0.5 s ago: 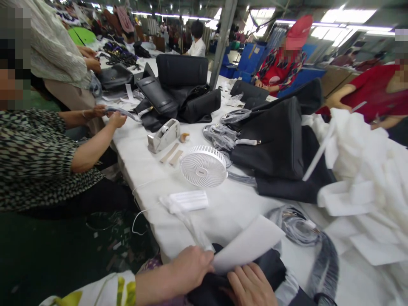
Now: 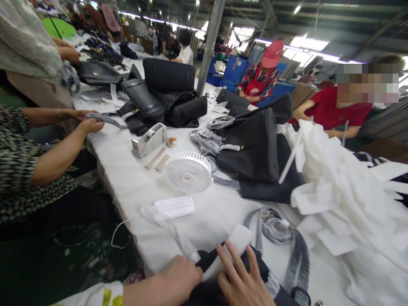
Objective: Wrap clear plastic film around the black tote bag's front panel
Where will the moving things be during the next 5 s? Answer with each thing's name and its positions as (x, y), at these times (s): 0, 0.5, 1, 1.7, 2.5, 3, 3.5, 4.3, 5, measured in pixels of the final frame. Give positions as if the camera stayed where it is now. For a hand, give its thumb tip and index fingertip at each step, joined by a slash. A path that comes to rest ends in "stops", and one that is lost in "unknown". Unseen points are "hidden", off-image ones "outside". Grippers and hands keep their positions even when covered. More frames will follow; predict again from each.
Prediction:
black tote bag: (245, 289) (237, 278) (237, 279) (231, 280) (233, 281) outside outside stops
white foam strip: (226, 252) (218, 256) (217, 251) (210, 257) (211, 253) (220, 247) stops
left hand: (187, 285)/(192, 282) (189, 279)/(195, 278) (199, 280)/(203, 265) (185, 278)/(193, 276) (188, 261)/(196, 263) (198, 285)/(210, 268) outside outside outside
right hand: (220, 280)/(224, 281) (209, 272)/(222, 266) (206, 275)/(217, 260) (208, 265)/(216, 260) (207, 262)/(214, 256) outside/(255, 284) outside unknown

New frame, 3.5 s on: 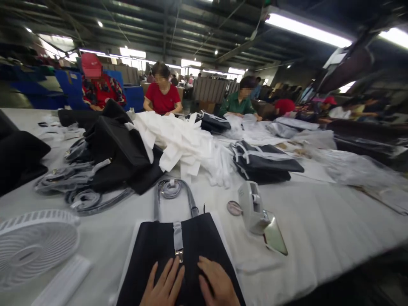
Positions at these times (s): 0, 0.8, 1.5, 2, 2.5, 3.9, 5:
black tote bag: (180, 268) (180, 267) (180, 267) (180, 267) (176, 234) (141, 250) (141, 250)
clear plastic film strip: hidden (265, 254) (245, 234) hidden hidden (129, 279) (89, 297)
left hand: (182, 292)/(185, 267) (173, 285)/(184, 268) (179, 293)/(183, 264) unknown
right hand: (205, 277)/(199, 265) (290, 254)/(295, 254) (233, 259)/(242, 264) (147, 215)/(145, 210) unknown

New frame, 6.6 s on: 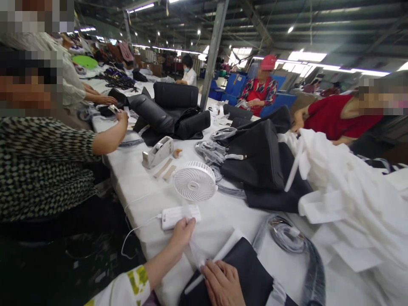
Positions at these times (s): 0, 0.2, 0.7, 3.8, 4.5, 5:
clear plastic film strip: (196, 253) (195, 253) (198, 258) outside (209, 274) (204, 270)
left hand: (193, 217)/(193, 224) (181, 203)/(183, 213) (206, 241)/(202, 246) (214, 268)/(215, 259) (206, 260)/(204, 265) (199, 258)/(201, 268)
right hand: (212, 278)/(202, 267) (211, 278)/(202, 268) (211, 279)/(201, 266) outside (224, 290)/(224, 294) (211, 282)/(210, 288)

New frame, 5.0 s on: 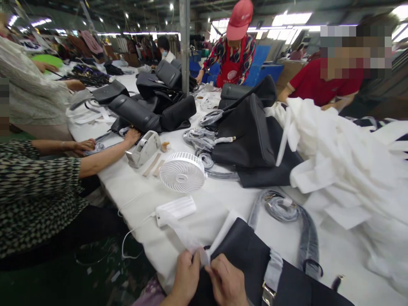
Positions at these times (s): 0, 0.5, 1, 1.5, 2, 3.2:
clear plastic film strip: (204, 257) outside (232, 290) (198, 250) (196, 244) outside
left hand: (198, 247)/(203, 255) (203, 254)/(200, 254) (201, 249)/(199, 252) (193, 241)/(196, 243) (189, 221)/(194, 233) (197, 254)/(189, 252)
right hand: (210, 268)/(210, 274) (204, 267)/(212, 262) outside (209, 265)/(197, 255) (209, 264)/(195, 252) outside

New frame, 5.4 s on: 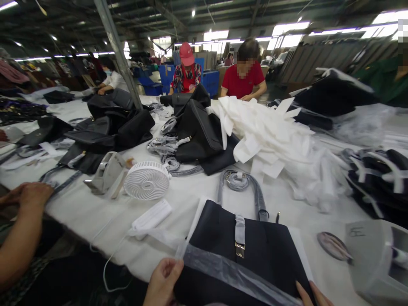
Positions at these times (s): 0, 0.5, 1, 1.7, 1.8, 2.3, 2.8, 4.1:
black tote bag: (240, 262) (219, 232) stops
clear plastic film strip: (220, 269) (226, 272) (209, 258) (178, 241) (178, 240) (173, 239) (171, 239) (208, 255)
left hand: (181, 255)/(180, 263) (184, 248)/(179, 251) (183, 240)/(181, 252) (173, 225)/(179, 232) (171, 223)/(179, 232) (159, 212)/(167, 219) (160, 216)/(167, 215) (202, 256)/(201, 228)

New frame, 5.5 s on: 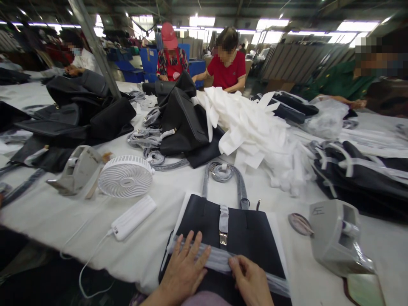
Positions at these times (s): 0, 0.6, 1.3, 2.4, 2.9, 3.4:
clear plastic film strip: (220, 260) (226, 259) (231, 260) hidden hidden hidden
left hand: (207, 268)/(209, 246) (220, 284)/(230, 267) (224, 285)/(232, 268) unknown
right hand: (230, 256)/(231, 271) (236, 263)/(230, 264) (241, 263)/(239, 274) (379, 257)/(366, 264) (382, 279)/(381, 283) (361, 290)/(354, 297)

